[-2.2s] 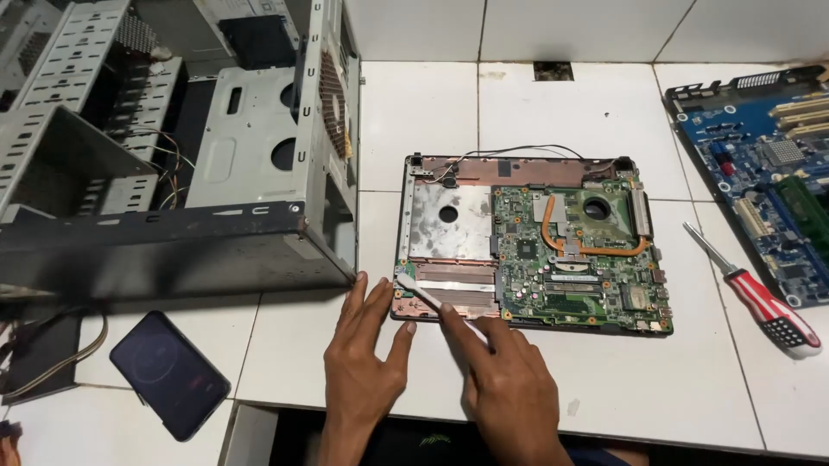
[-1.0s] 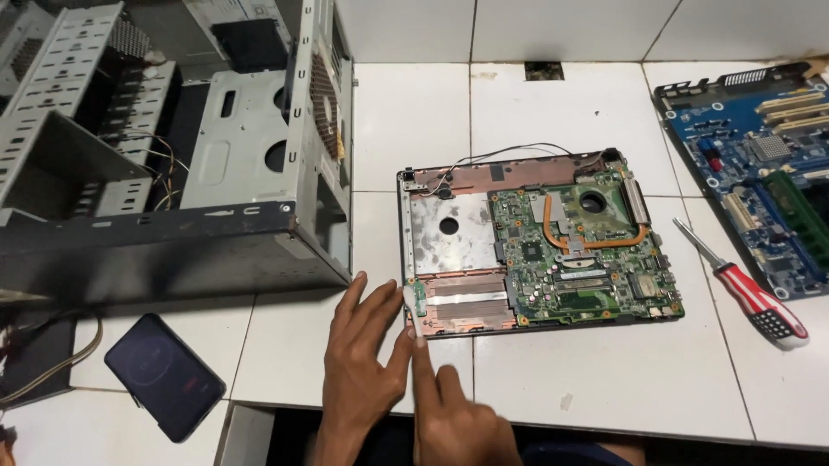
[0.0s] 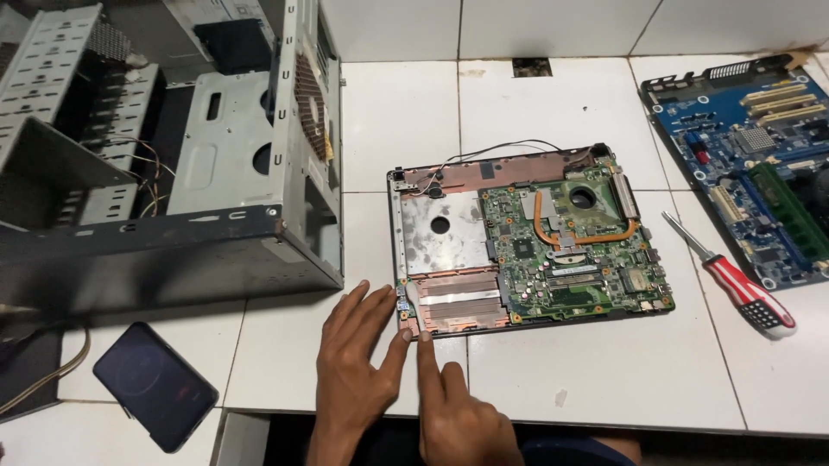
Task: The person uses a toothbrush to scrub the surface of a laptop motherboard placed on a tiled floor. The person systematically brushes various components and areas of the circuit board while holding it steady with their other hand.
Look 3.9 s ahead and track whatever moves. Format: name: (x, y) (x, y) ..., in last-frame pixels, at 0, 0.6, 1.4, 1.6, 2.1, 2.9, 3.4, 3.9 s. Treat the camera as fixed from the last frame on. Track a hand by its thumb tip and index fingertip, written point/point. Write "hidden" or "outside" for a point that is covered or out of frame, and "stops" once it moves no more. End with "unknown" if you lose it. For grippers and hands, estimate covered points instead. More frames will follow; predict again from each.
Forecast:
white and purple toothbrush: (422, 330) (459, 319) (610, 271) (608, 301) (628, 307) (650, 347) (596, 347) (513, 351)
open laptop base with green motherboard: (526, 239) (528, 242) (522, 257) (524, 261) (533, 228) (524, 218) stops
left hand: (406, 329)/(394, 294) (402, 330)/(406, 287) (492, 398)/(503, 352) (453, 353)/(465, 308) (464, 346)/(447, 306) (460, 333)/(461, 317) stops
right hand: (433, 394)/(426, 334) (475, 374)/(469, 326) (615, 292)/(612, 279) (603, 338)/(611, 305) (618, 336)/(650, 284) (682, 393)/(659, 345) (613, 404)/(606, 350) (539, 383)/(523, 334)

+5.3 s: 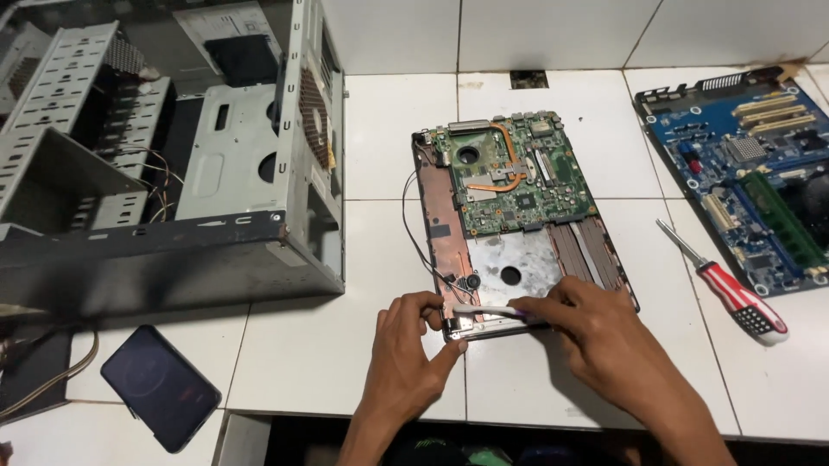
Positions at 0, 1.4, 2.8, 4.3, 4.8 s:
white and purple toothbrush: (505, 311) (651, 345) (601, 284) (476, 306) (471, 293)
open laptop base with green motherboard: (519, 224) (521, 227) (518, 266) (508, 264) (505, 262)
left hand: (460, 343)/(442, 307) (464, 341)/(455, 324) (436, 339)/(425, 351) (447, 349)/(416, 369) (439, 348)/(412, 366)
right hand: (575, 333)/(515, 304) (697, 403)/(662, 342) (648, 318)/(616, 285) (479, 355)/(480, 308) (479, 340)/(479, 293)

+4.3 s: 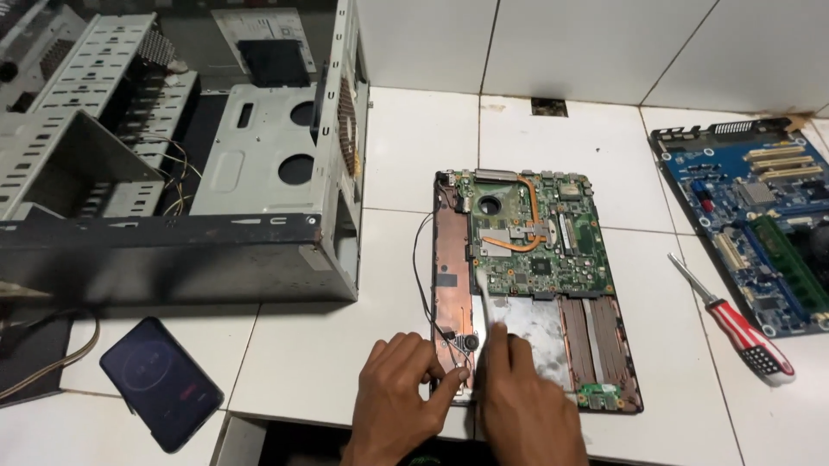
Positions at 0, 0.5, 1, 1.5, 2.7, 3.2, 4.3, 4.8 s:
white and purple toothbrush: (490, 324) (487, 311) (476, 292) (479, 266) (546, 289) (599, 307) (622, 308) (616, 328)
left hand: (463, 365)/(431, 384) (455, 364)/(428, 380) (434, 369)/(427, 381) (456, 365)/(429, 383) stops
right hand: (491, 374)/(494, 326) (492, 359)/(495, 311) (476, 328)/(480, 287) (490, 320)/(482, 274) (560, 330)/(551, 300) (623, 350)/(604, 312) (649, 345)/(630, 312) (654, 371)/(627, 337)

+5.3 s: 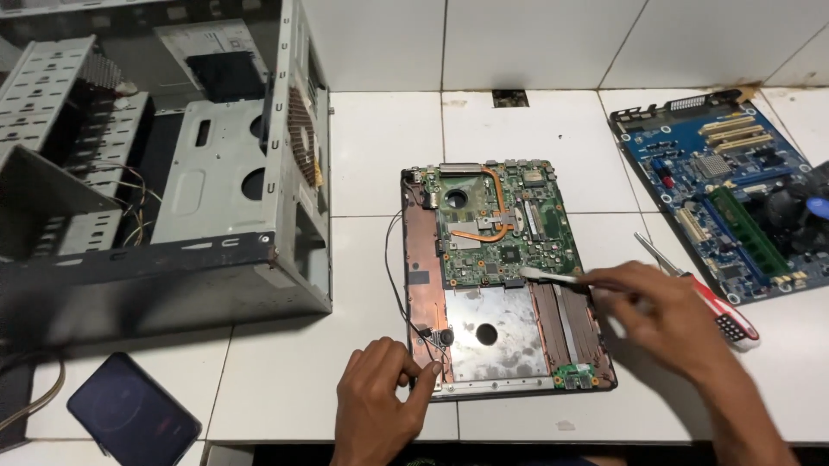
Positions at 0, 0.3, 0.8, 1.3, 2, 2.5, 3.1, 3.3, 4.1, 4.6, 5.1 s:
white and purple toothbrush: (575, 281) (561, 279) (548, 267) (512, 250) (480, 240) (483, 261) (573, 292) (579, 277) (590, 362) (620, 292) (613, 287)
open laptop base with green motherboard: (500, 274) (501, 273) (504, 275) (504, 276) (503, 276) (502, 275) (498, 273) (498, 272) (512, 266) (509, 269) (477, 236)
left hand: (435, 363)/(409, 386) (437, 363)/(409, 385) (437, 363)/(409, 385) (436, 362)/(410, 386) (436, 361)/(411, 384) (435, 361)/(408, 385) (438, 363)/(410, 386) (441, 363)/(411, 384) (445, 365)/(416, 341) (512, 397)/(428, 322) (384, 334)/(374, 282)
right hand: (602, 301)/(580, 280) (592, 291)/(568, 276) (576, 277)/(555, 264) (539, 262)/(525, 244) (510, 263)/(483, 233) (520, 287)/(487, 254) (580, 331)/(575, 294) (579, 313)/(580, 278) (571, 369)/(586, 355) (621, 305)/(617, 259) (604, 294)/(605, 264)

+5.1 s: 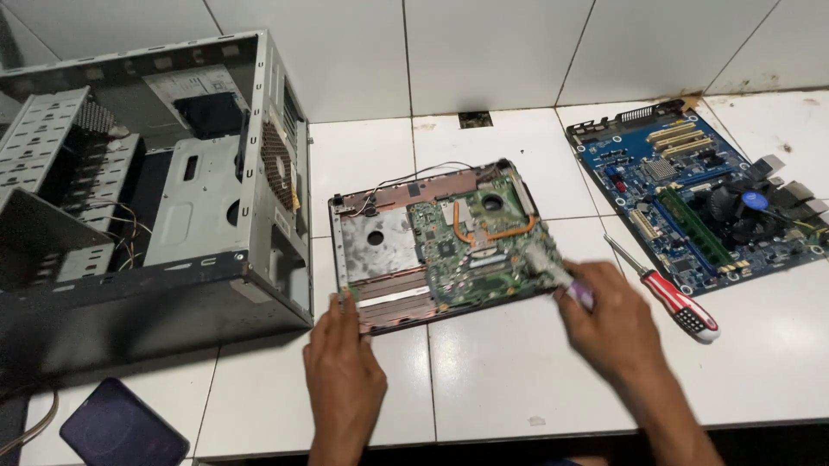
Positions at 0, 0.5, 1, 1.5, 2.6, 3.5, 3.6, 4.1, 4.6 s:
white and purple toothbrush: (571, 286) (591, 352) (508, 367) (452, 333) (469, 356) (494, 325) (476, 338) (457, 317) (478, 339)
open laptop base with green motherboard: (443, 246) (461, 274) stops
left hand: (362, 344)/(349, 295) (371, 354)/(357, 330) (437, 334)/(429, 300) stops
right hand: (562, 293)/(564, 265) (591, 402)/(597, 340) (505, 429)/(515, 376) (467, 373)/(457, 333) (502, 393)/(467, 357) (514, 367)/(497, 325) (495, 381)/(476, 337) (467, 368)/(456, 319) (506, 386)/(480, 340)

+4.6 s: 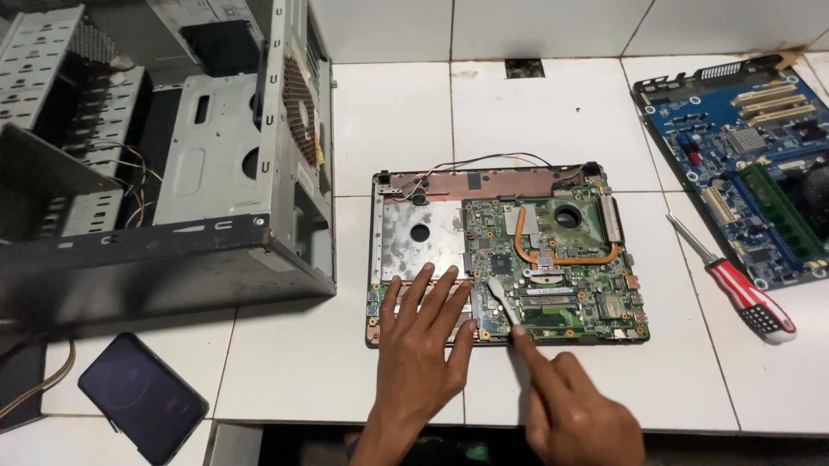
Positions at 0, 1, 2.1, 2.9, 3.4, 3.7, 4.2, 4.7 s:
white and purple toothbrush: (517, 325) (520, 374) (520, 347) (496, 340) (525, 346) (523, 329) (530, 324) (532, 311)
right hand: (544, 378)/(520, 328) (546, 425)/(526, 379) (543, 398)/(524, 346) (504, 387)/(499, 343) (530, 402)/(526, 343) (537, 383)/(528, 331) (537, 380)/(533, 325) (535, 369)/(533, 314)

